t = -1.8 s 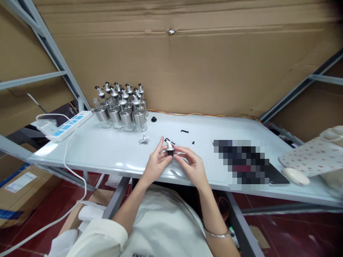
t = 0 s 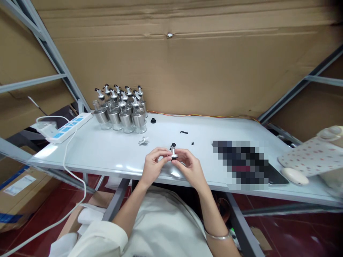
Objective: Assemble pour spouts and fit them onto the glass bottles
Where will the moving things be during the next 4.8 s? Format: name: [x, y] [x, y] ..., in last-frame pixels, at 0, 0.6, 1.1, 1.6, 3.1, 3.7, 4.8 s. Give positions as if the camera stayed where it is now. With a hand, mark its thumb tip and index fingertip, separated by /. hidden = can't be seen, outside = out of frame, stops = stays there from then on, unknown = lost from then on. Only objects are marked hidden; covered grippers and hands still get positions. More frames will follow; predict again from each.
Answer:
silver pour spout with black lever and stopper: [174, 153] [179, 149] [182, 149] [190, 147] [183, 130] [182, 131] [183, 135]
glass bottle with steel sleeve: [115, 119] [115, 119] [114, 119] [142, 127] [177, 157] [175, 160] [173, 162]
left hand: [172, 157]/[173, 155] [120, 113]/[113, 101] [113, 106]/[107, 98] [142, 111]/[137, 97] [177, 133]/[186, 139] [179, 129]/[185, 143] [178, 135]/[179, 145]
right hand: [172, 161]/[173, 154] [178, 156]/[175, 154] [179, 155]/[178, 156] [189, 150]/[185, 146] [189, 134]/[179, 134] [172, 146]/[181, 135] [174, 145]/[178, 144]

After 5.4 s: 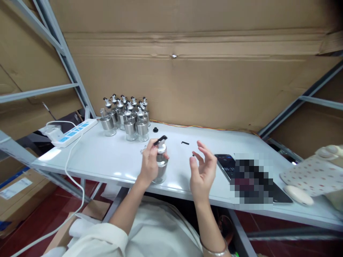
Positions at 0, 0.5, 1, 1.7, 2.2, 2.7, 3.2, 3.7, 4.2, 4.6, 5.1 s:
silver pour spout with black lever and stopper: [161, 146] [113, 124] [114, 118] [116, 111] stops
glass bottle with steel sleeve: [160, 168] [120, 143] [120, 135] [120, 126] stops
silver pour spout body: [144, 150] [144, 150] [144, 150] [144, 150] [146, 150] [176, 161] stops
left hand: [155, 145]/[162, 145] [117, 124]/[109, 123] unknown
right hand: [190, 159]/[197, 150] [178, 162]/[182, 154] [170, 166]/[170, 160] [167, 169]/[166, 166] [168, 168]/[166, 164] [176, 163]/[175, 160] [176, 163]/[180, 160] [174, 165]/[177, 163] [177, 165]/[177, 162] [178, 165]/[179, 161] [181, 163]/[180, 161]

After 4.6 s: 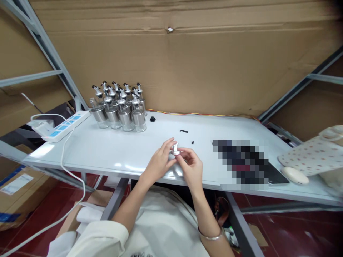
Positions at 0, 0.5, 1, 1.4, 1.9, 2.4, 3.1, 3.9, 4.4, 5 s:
tiny black spout cap: [192, 142] [192, 142] hidden hidden hidden hidden hidden [181, 146] stops
left hand: [174, 158]/[178, 142] [177, 159]/[177, 145] [173, 158]/[180, 151] [169, 155]/[177, 155] [169, 156]/[173, 155] [168, 152]/[172, 150] [172, 153]/[177, 152] [173, 156]/[177, 156] stops
right hand: [177, 154]/[178, 150] [181, 151]/[179, 150] [188, 150]/[188, 142] [191, 152]/[184, 149] [180, 148]/[179, 152] [182, 149]/[179, 147] [178, 150]/[179, 150] [182, 149]/[182, 147] [184, 149]/[184, 149] [184, 149]/[186, 148]

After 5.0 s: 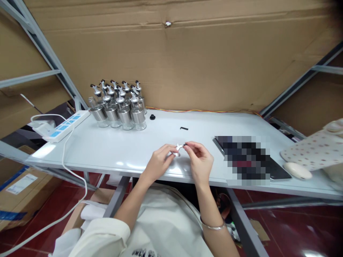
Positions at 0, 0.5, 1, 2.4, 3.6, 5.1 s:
tiny black spout cap: [184, 145] [183, 145] [178, 141] [182, 145] [182, 141] [184, 140]
left hand: [175, 155]/[179, 155] [176, 156]/[180, 155] [174, 153]/[177, 151] [174, 155]/[178, 155] [179, 159]/[181, 150] [157, 117]/[159, 117]
right hand: [184, 146]/[186, 145] [184, 147]/[184, 145] [175, 152]/[184, 142] [177, 155]/[183, 149] [181, 152]/[181, 141] [178, 152]/[180, 151]

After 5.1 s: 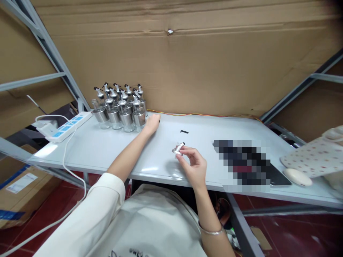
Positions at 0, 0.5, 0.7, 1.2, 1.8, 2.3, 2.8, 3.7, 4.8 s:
tiny black spout cap: [184, 143] [189, 143] [191, 143] [195, 146] [191, 155] [190, 157] hidden hidden hidden
round black stopper: hidden [177, 130] [175, 149] [171, 153] [173, 152] [174, 153] [174, 153] [170, 149] [174, 151]
left hand: [157, 120]/[160, 120] [174, 132]/[177, 132] [173, 151]/[173, 150] [172, 156]/[169, 150] [174, 156]/[170, 152] [175, 157]/[171, 152] [175, 158]/[172, 154] [171, 154]/[170, 148] [173, 155]/[172, 149]
right hand: [178, 155]/[180, 154] [181, 153]/[184, 153] [182, 152]/[184, 154] [182, 152]/[191, 143] [178, 154]/[188, 151] [175, 156]/[183, 151] [175, 157]/[178, 152] [180, 151]/[179, 149] [176, 155]/[174, 149]

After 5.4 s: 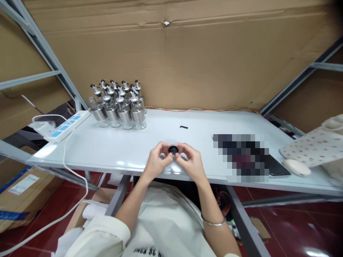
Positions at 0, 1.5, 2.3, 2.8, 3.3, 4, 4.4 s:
tiny black spout cap: hidden hidden [172, 135] [174, 137] [177, 141] [175, 140] [168, 138]
left hand: [173, 154]/[171, 150] [173, 151]/[172, 145] [172, 147]/[170, 147] [174, 151]/[172, 148] [175, 157]/[181, 147] [180, 159]/[181, 147] [177, 155]/[174, 147]
right hand: [176, 155]/[173, 149] [177, 149]/[173, 143] [177, 150]/[174, 144] [174, 150]/[176, 144] [181, 146]/[177, 145] [179, 145]/[174, 142] [176, 140]/[177, 132]

